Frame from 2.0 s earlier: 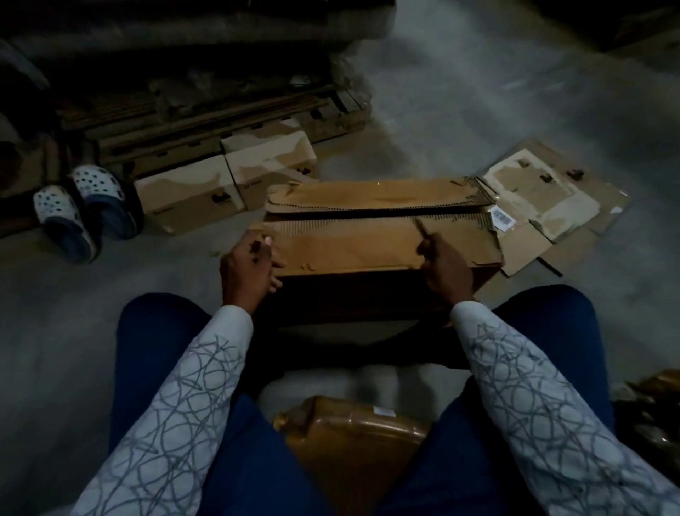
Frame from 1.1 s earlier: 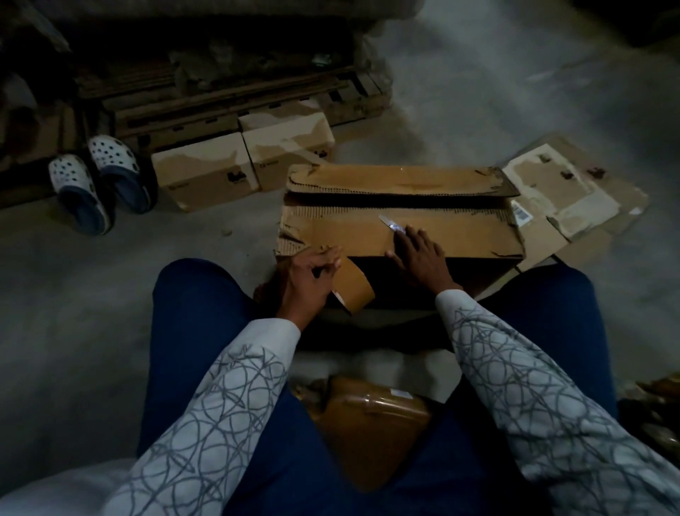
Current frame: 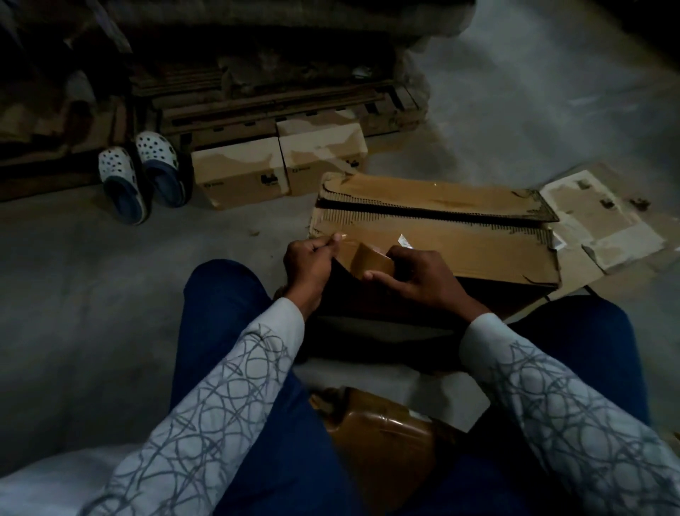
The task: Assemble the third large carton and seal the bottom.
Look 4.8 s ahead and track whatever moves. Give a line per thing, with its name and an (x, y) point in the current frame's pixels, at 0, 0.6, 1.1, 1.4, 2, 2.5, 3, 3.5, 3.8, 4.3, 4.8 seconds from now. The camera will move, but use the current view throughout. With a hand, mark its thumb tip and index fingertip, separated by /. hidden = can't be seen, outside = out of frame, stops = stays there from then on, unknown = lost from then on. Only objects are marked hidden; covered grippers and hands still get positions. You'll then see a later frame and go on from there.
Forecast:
large brown cardboard carton: (436, 239) (433, 228) (433, 228) (433, 228) (430, 225) (430, 222) (435, 223) (439, 227) (440, 232) (439, 234) (434, 235)
brown packing tape roll: (369, 263) (438, 228) (429, 205) (427, 201) (421, 210) (415, 207) (414, 203) (415, 199) (415, 199) (416, 200) (430, 207)
left hand: (336, 235)/(337, 237) (310, 174)/(306, 165) (306, 194)/(303, 196) (304, 193)/(301, 198) (312, 211)/(312, 213) (308, 200)/(318, 211) (351, 213)/(324, 195) (376, 227)/(339, 201) (395, 240)/(367, 204) (425, 240)/(410, 209) (427, 250)/(401, 211)
right hand: (369, 274)/(382, 269) (420, 213)/(420, 213) (413, 189)/(416, 188) (409, 186)/(412, 186) (402, 191)/(405, 192) (402, 186)/(409, 194) (410, 173)/(420, 191) (397, 173)/(406, 184) (401, 176)/(413, 193) (407, 198)/(417, 181) (437, 215)/(421, 192)

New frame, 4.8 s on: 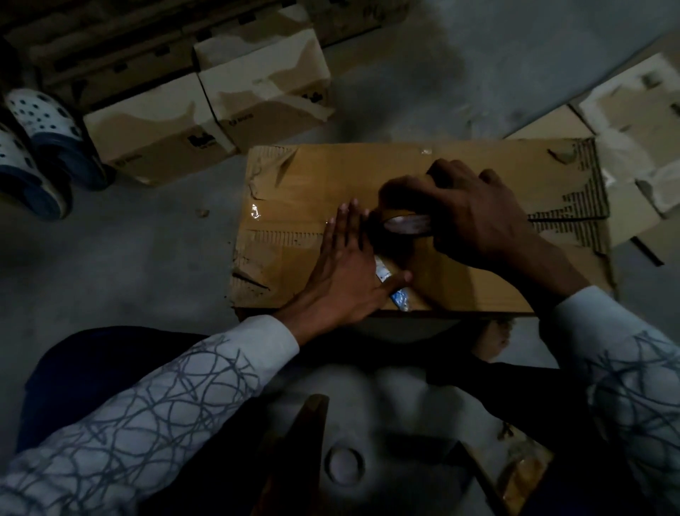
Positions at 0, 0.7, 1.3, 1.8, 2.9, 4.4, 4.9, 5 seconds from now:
brown packing tape roll: (409, 209) (477, 211) (482, 208) (495, 203) (588, 220) (625, 215) (653, 217) (659, 217)
left hand: (408, 272)/(367, 207) (417, 264)/(367, 205) (464, 273)/(404, 209) (503, 276)/(456, 203) (529, 278)/(477, 204) (582, 287)/(558, 213) unknown
right hand: (420, 223)/(393, 181) (485, 218)/(468, 193) (488, 227)/(463, 179) (502, 230)/(473, 172) (560, 224)/(553, 184) (588, 240)/(606, 194) unknown

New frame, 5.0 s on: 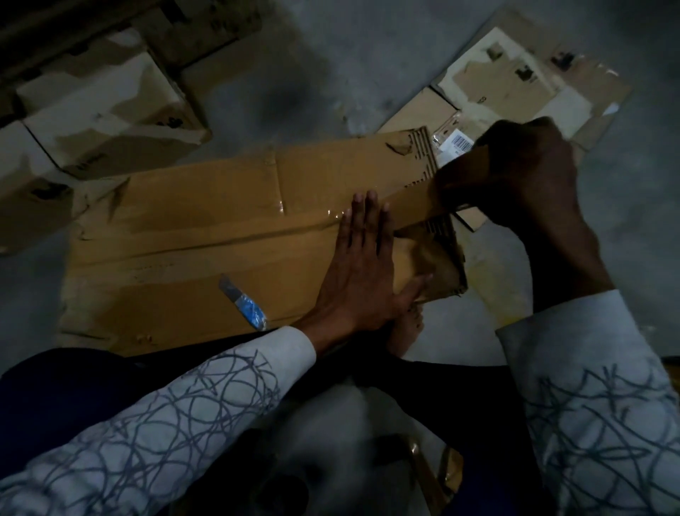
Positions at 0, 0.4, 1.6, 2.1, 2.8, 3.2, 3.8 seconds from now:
large brown cardboard carton: (263, 240) (261, 240) (243, 240) (251, 236) (287, 227) (301, 223) (310, 245)
brown packing tape roll: (449, 193) (473, 188) (470, 198) (469, 213) (464, 216) stops

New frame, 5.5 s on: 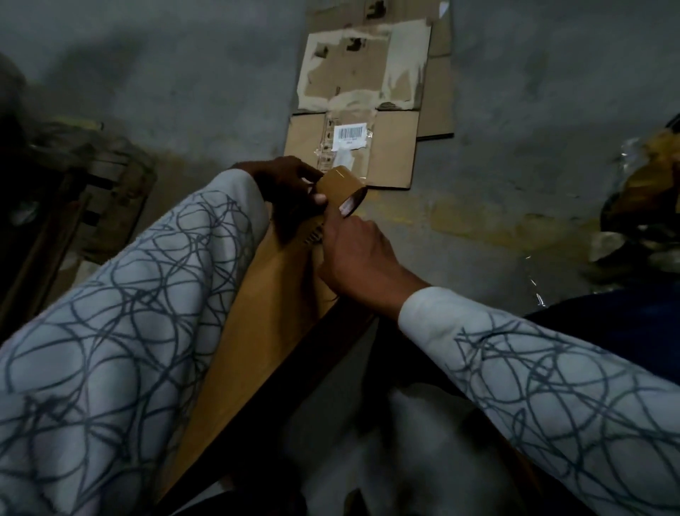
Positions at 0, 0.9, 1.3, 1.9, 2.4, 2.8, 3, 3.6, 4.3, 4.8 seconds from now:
brown packing tape roll: (341, 190) (346, 184) (346, 191) (345, 187) (345, 190) (335, 183) (328, 177) (344, 193) (344, 190) (313, 170)
small blue-handled knife: hidden hidden (335, 222) (327, 216) (332, 228) (336, 238) (339, 240) (336, 232) (327, 221) (354, 208)
left hand: (325, 196)/(318, 182) (323, 196)/(325, 188) (313, 196)/(327, 174) (310, 197)/(321, 170) (315, 187)/(318, 165) (299, 192)/(301, 157) (297, 193)/(294, 163) (324, 191)/(325, 176) (325, 191)/(320, 181) (293, 174)/(281, 152)
right hand: (326, 247)/(330, 205) (345, 228)/(341, 210) (337, 223)/(344, 218) (338, 214)/(340, 208) (348, 233)/(348, 225) (347, 250)/(351, 243) (350, 254)/(355, 250) (353, 239)/(361, 228) (339, 221)/(344, 218) (358, 219)/(355, 191)

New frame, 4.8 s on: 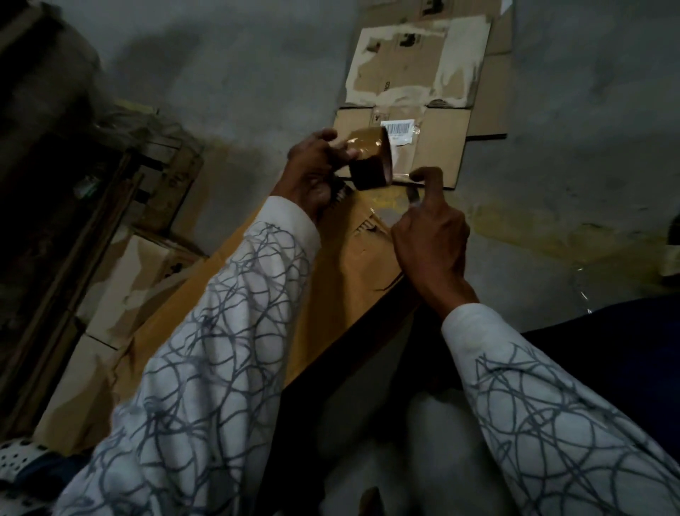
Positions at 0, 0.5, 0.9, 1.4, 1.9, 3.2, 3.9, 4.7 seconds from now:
brown packing tape roll: (369, 157) (221, 329) outside outside outside outside outside outside
small blue-handled knife: (412, 196) (361, 186) (268, 266) (241, 345) stops
left hand: (349, 160)/(340, 136) (209, 337)/(170, 326) outside outside outside outside outside (75, 450)/(74, 438)
right hand: (413, 209)/(413, 179) (351, 214)/(353, 195) (284, 324)/(277, 281) outside/(169, 493) outside outside outside outside/(100, 496)

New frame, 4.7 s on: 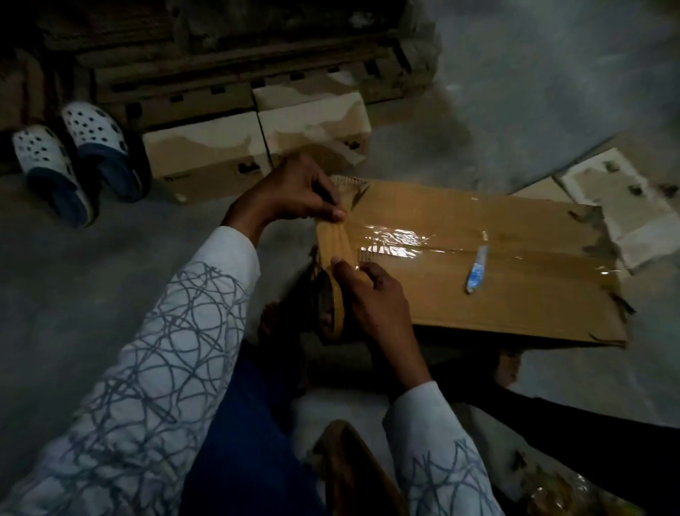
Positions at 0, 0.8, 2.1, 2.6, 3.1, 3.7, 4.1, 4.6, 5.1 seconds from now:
brown packing tape roll: (340, 303) (317, 287) (318, 300) (315, 301) (314, 303) (289, 372) (306, 374) (306, 364) (312, 375)
left hand: (338, 219)/(339, 210) (340, 187)/(338, 182) (340, 162)/(336, 167) (338, 179)/(340, 173) (332, 191)/(340, 176) (336, 190)/(342, 178) (334, 191)/(341, 178) (343, 222)/(322, 194) (326, 264)/(311, 239)
right hand: (333, 255)/(339, 267) (296, 253)/(314, 256) (323, 258)/(326, 271) (322, 261)/(327, 274) (318, 260)/(329, 276) (301, 325)/(312, 331) (314, 335)/(320, 344) (311, 333)/(316, 348) (302, 353)/(311, 357)

